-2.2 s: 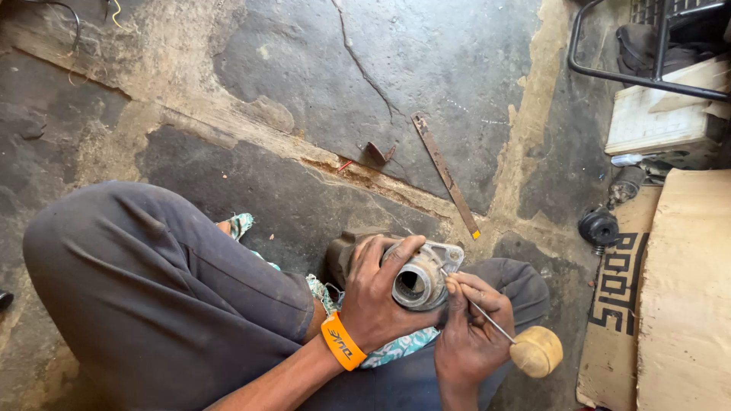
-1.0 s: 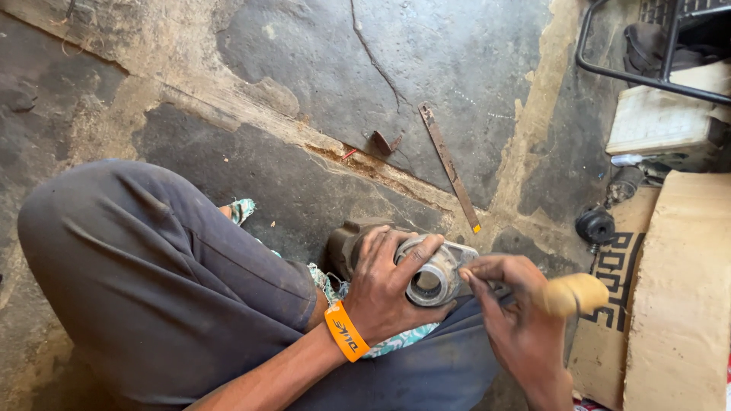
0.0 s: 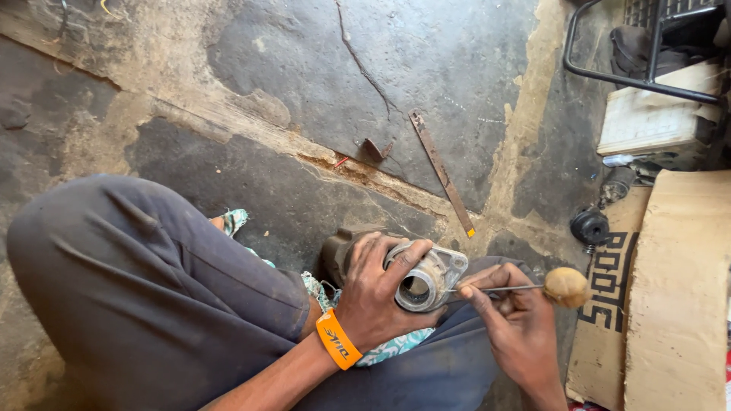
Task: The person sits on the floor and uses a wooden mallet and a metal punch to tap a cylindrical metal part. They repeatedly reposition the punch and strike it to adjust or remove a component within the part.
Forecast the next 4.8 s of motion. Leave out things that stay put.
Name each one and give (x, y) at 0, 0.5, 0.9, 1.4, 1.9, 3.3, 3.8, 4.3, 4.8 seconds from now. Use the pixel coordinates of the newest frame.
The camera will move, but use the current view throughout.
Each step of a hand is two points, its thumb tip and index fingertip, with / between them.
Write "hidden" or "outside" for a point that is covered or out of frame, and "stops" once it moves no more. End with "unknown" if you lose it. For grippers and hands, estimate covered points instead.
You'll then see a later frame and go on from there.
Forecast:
metal punch with wooden handle: (547, 287) (518, 276) (549, 277) (545, 297) (548, 306) (536, 332) (534, 335) (527, 340) (528, 339)
right hand: (468, 291)/(469, 287) (459, 297)/(468, 281) (469, 286)/(473, 284) (467, 283)/(468, 280) (467, 291)/(471, 290) (457, 295)/(465, 297) (452, 299)/(462, 301) stops

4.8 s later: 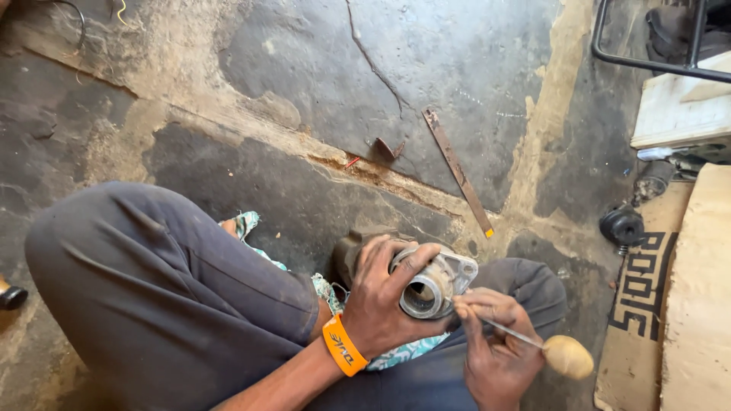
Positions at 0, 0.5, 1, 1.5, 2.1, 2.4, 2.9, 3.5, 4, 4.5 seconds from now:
metal punch with wooden handle: (548, 348) (549, 352) (548, 355) (547, 356) (554, 356) (556, 358) (556, 352) (555, 349) (556, 350) (547, 369)

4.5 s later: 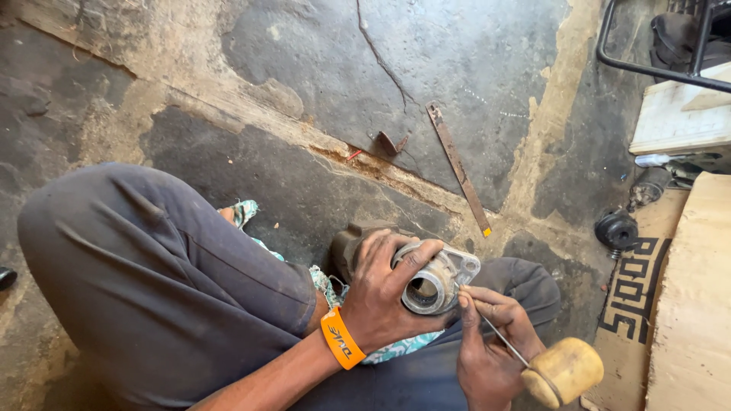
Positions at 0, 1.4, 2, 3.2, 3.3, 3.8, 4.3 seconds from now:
metal punch with wooden handle: (540, 368) (549, 352) (534, 357) (554, 315) (556, 313) (539, 275) (589, 269)
right hand: (465, 296)/(475, 304) (464, 295)/(479, 300) (454, 288)/(468, 295) (471, 295)/(476, 298) (472, 297)/(477, 297) (473, 297)/(483, 279) (493, 283)/(497, 279)

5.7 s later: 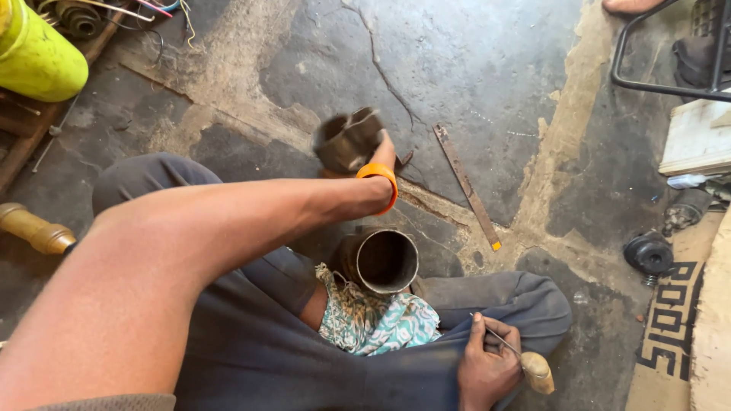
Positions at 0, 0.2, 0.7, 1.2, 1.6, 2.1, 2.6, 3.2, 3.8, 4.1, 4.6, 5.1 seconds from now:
silver flanged metal housing: (349, 142) (345, 146) (384, 156) (426, 287) (422, 301) (435, 306) (432, 290) (429, 282) (431, 279) (432, 279) (432, 278) (426, 277)
metal punch with wooden handle: (525, 361) (526, 358) (529, 366) (534, 382) (535, 383) (526, 376) (539, 379) (563, 338) (556, 298) (554, 293) (554, 283) (542, 287)
left hand: (365, 196)/(373, 180) (359, 190)/(368, 175) (357, 199)/(377, 138) (409, 334)/(450, 256) (404, 338)/(451, 278) (420, 348)/(456, 266) (427, 334)/(443, 251) (439, 329)/(449, 251) (445, 319)/(453, 245) (444, 314)/(452, 246) stops
right hand: (476, 316)/(482, 326) (477, 312)/(484, 324) (479, 317)/(485, 328) (482, 335)/(491, 340) (483, 331)/(489, 339) (477, 331)/(487, 334) (492, 328)/(492, 336) (470, 306)/(479, 300) (474, 297)/(476, 291) (473, 299)/(477, 293) (469, 299)/(475, 292) (465, 297)/(471, 288)

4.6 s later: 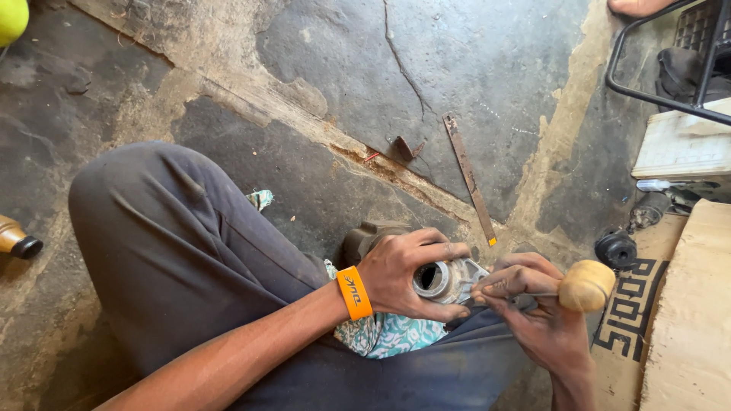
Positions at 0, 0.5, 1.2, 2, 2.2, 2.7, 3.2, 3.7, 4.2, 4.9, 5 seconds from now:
metal punch with wooden handle: (565, 291) (554, 295) (557, 291) (560, 291) (553, 291) (558, 288) (550, 281) (546, 278) (547, 305) (547, 293) (549, 294)
right hand: (478, 300)/(487, 295) (475, 299)/(483, 291) (472, 301)/(479, 294) (476, 294)/(482, 284) (466, 304)/(471, 294) (474, 298)/(483, 289) (469, 303)/(477, 293) (468, 302)/(478, 293) (460, 302)/(472, 299) (462, 299)/(472, 289) (462, 298)/(473, 293)

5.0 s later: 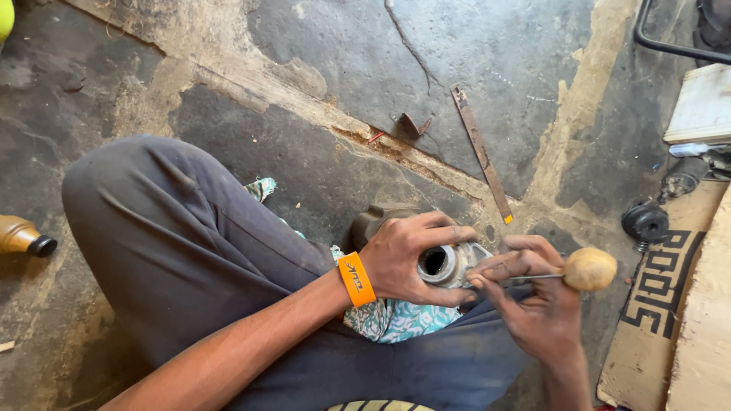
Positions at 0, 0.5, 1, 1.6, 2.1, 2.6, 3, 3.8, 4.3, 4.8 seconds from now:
silver flanged metal housing: (448, 264) (443, 266) (443, 264) (446, 264) (444, 262) (445, 264) (445, 264) (460, 280) (468, 281) (471, 277)
metal punch with wooden handle: (569, 273) (561, 271) (557, 268) (572, 279) (561, 273) (571, 307) (565, 302) (584, 302) (562, 268) (583, 279)
left hand: (464, 299)/(474, 231) (458, 300)/(473, 234) (458, 301)/(472, 233) (461, 299)/(475, 235) (461, 302)/(472, 234) (462, 303)/(471, 234) (459, 301)/(471, 233) (469, 330)/(484, 243) (474, 323)/(495, 255) (479, 316)/(493, 250)
right hand: (476, 280)/(486, 274) (470, 287)/(482, 279) (466, 286)/(475, 275) (477, 288)/(489, 284) (469, 285)/(484, 283) (476, 275)/(490, 278) (469, 285)/(479, 283) (496, 290)/(507, 286) (500, 292)/(514, 286) (498, 299)/(507, 292)

